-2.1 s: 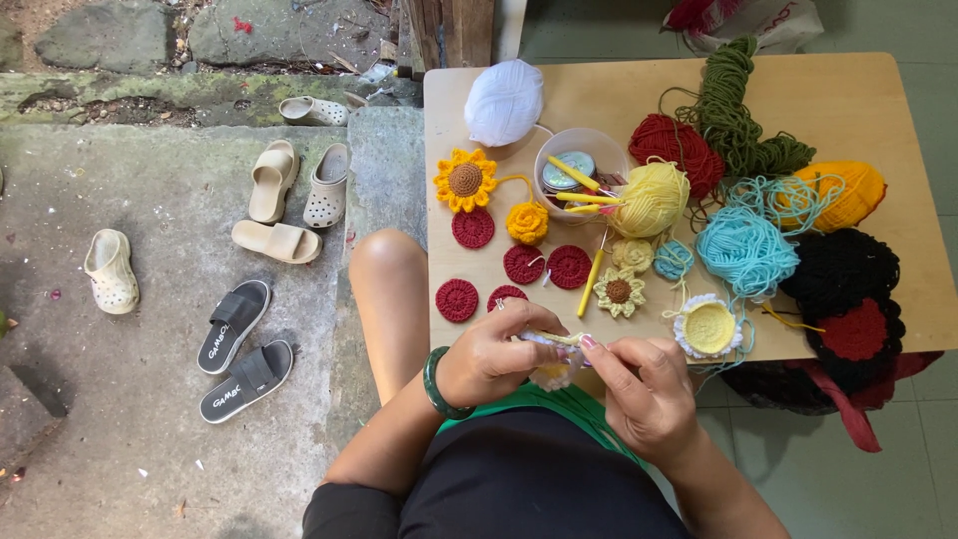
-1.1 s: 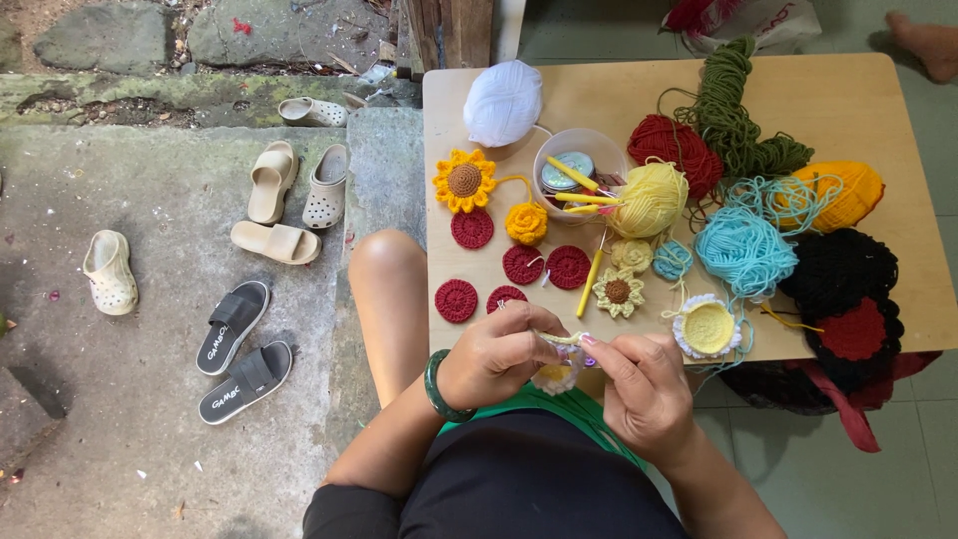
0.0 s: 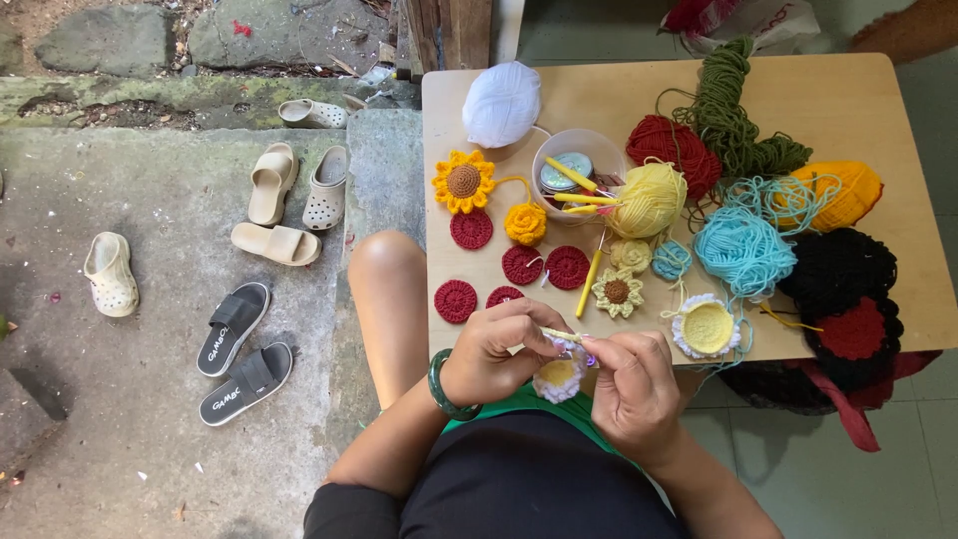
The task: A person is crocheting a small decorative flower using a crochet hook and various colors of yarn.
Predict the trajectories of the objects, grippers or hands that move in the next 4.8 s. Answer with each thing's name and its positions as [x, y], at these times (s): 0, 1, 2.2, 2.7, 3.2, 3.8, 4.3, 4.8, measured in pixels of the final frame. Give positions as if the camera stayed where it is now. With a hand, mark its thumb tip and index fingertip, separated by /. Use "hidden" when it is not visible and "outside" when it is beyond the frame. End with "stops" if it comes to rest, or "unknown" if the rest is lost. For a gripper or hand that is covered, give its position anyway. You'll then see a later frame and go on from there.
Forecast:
left hand: [553, 344]/[555, 354] [551, 345]/[558, 354] [553, 322]/[569, 312] [560, 334]/[566, 318] [565, 331]/[568, 320] [556, 335]/[565, 317] [559, 341]/[568, 323] [561, 364]/[570, 351]
right hand: [606, 350]/[587, 340] [603, 350]/[588, 337] [600, 330]/[588, 323] [608, 339]/[587, 325] [601, 336]/[588, 319] [600, 326]/[581, 321] [609, 335]/[582, 328] [598, 338]/[575, 343]

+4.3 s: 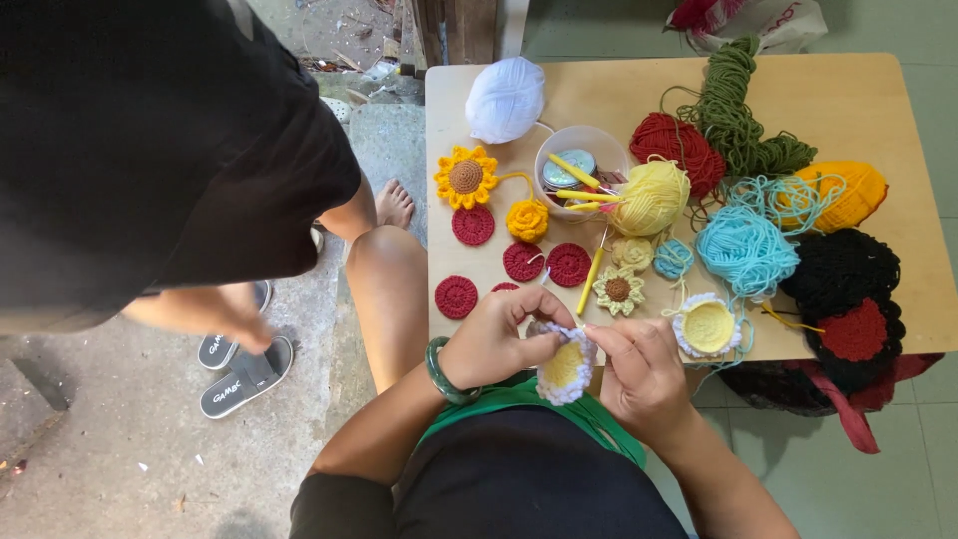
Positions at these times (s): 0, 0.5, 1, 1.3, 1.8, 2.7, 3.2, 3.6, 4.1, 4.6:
yellow crocheted flower with white edging: [563, 365] [559, 385] [564, 360] [568, 357] [580, 357] [581, 370] [582, 376] [581, 375] [584, 368] [579, 357]
left hand: [561, 339]/[570, 321] [564, 362]/[573, 349] [569, 331]/[565, 323] [570, 326]/[576, 325] [573, 329]/[582, 320] [577, 330]/[585, 313] [580, 338]/[588, 322] [581, 334]/[588, 320] [592, 323]/[598, 313] [585, 336]/[590, 310]
right hand: [612, 334]/[585, 326] [601, 336]/[578, 342] [605, 335]/[592, 324] [606, 332]/[598, 320] [614, 317]/[600, 320] [617, 322]/[599, 328] [618, 328]/[594, 336] [618, 325]/[594, 333] [617, 319]/[606, 331] [618, 315]/[609, 325]

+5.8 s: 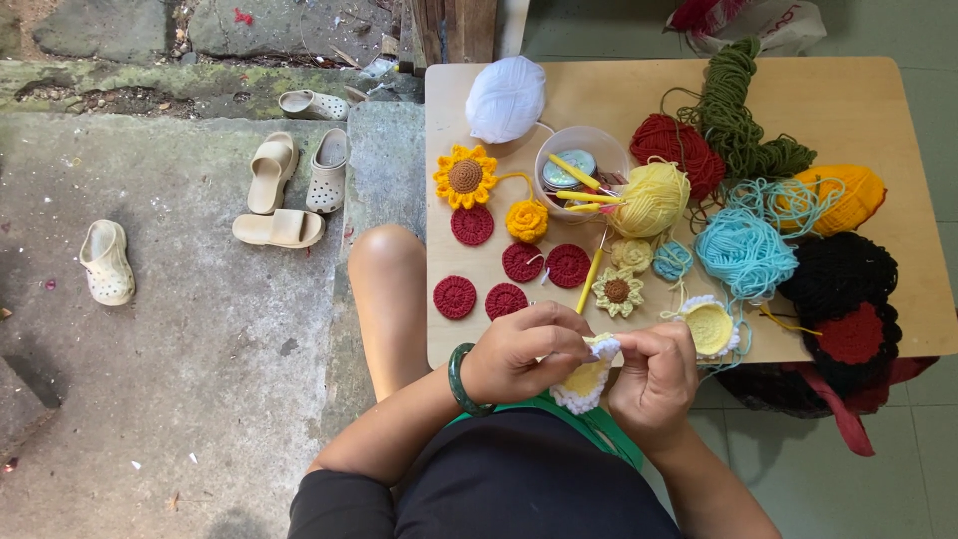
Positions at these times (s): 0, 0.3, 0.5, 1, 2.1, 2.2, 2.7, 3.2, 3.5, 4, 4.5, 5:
yellow crocheted flower with white edging: [584, 376] [582, 378] [584, 379] [583, 373] [579, 358] [579, 358] [578, 357] [582, 374] [581, 375] [570, 362] [576, 370] [581, 381]
left hand: [577, 353]/[591, 351] [562, 343]/[585, 355] [569, 346]/[582, 356] [581, 342]/[591, 334] [579, 327]/[585, 316] [579, 326]/[585, 319] [584, 321]/[586, 325] [597, 349]/[593, 341] [589, 349]/[601, 351] [571, 332]/[565, 309] [578, 339]/[584, 327] [586, 348]/[599, 332]
right hand: [629, 335]/[619, 340] [634, 338]/[620, 344] [632, 340]/[622, 348] [625, 333]/[619, 338] [622, 325]/[610, 321] [622, 324]/[611, 321] [615, 325]/[595, 307] [609, 346]/[610, 336] [620, 347]/[614, 344] [618, 339]/[602, 330] [618, 334]/[596, 335] [609, 331]/[600, 337]

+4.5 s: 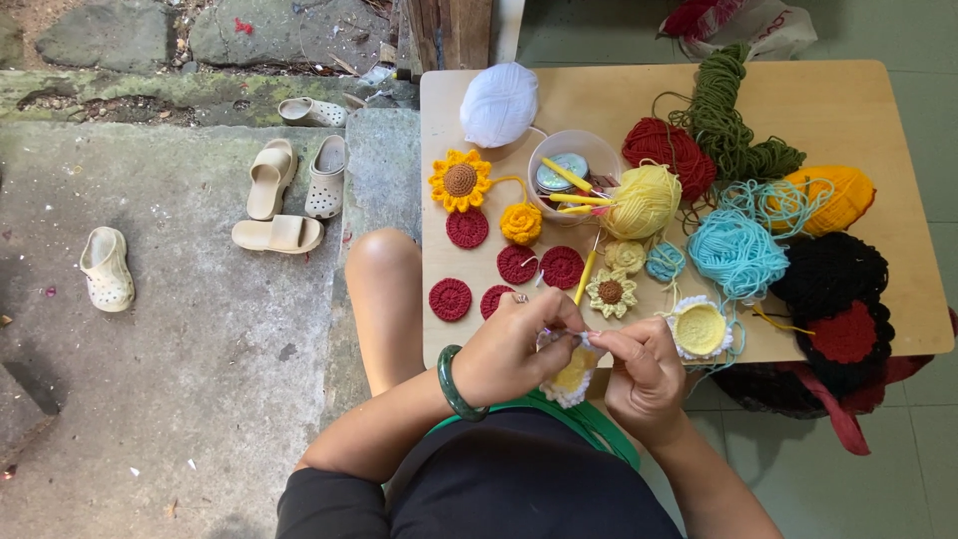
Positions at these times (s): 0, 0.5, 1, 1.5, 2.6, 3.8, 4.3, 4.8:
yellow crocheted flower with white edging: [570, 370] [575, 381] [589, 370] [576, 351] [587, 356] [564, 343] [561, 327] [546, 314]
left hand: [571, 339]/[577, 328] [580, 348]/[592, 332] [585, 347]/[593, 328] [576, 331]/[586, 318] [588, 383]/[575, 383] [558, 323]/[551, 280] [573, 350]/[560, 276] [540, 305]/[525, 274]
right hand: [612, 334]/[590, 336] [603, 331]/[594, 337] [607, 320]/[602, 323] [593, 340]/[610, 307] [616, 387]/[624, 382] [591, 322]/[588, 337] [577, 316]/[575, 321] [550, 314]/[561, 321]

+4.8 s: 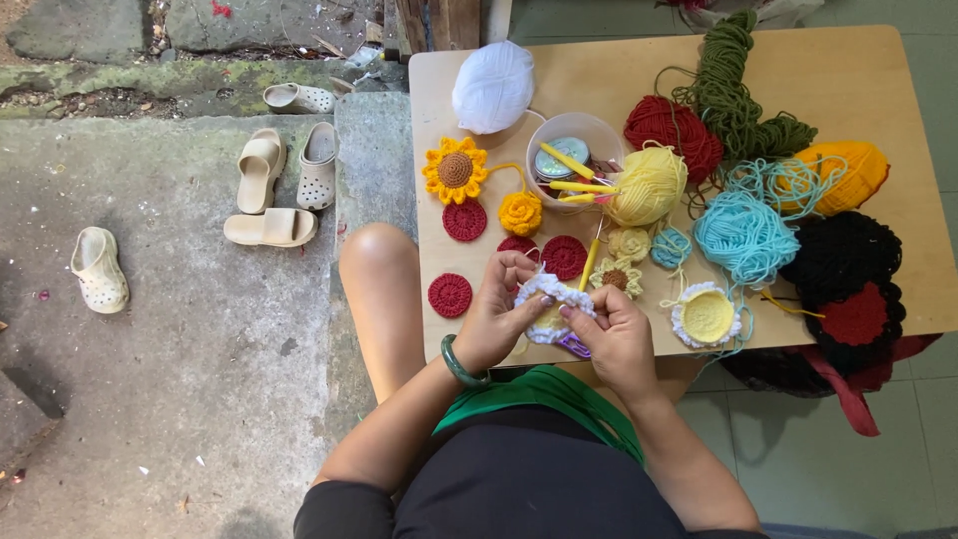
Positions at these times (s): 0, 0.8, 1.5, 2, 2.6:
yellow crocheted flower with white edging: [552, 307] [547, 296] [509, 298] [506, 298] [500, 301]
left hand: [546, 298]/[529, 266] [544, 323]/[558, 269] [506, 306]/[513, 265] [502, 305]/[509, 271] [501, 307]/[503, 275]
right hand: [556, 308]/[568, 314] [565, 288]/[563, 282] [587, 301]/[573, 297] [594, 265]/[598, 251] [552, 247]/[570, 242]

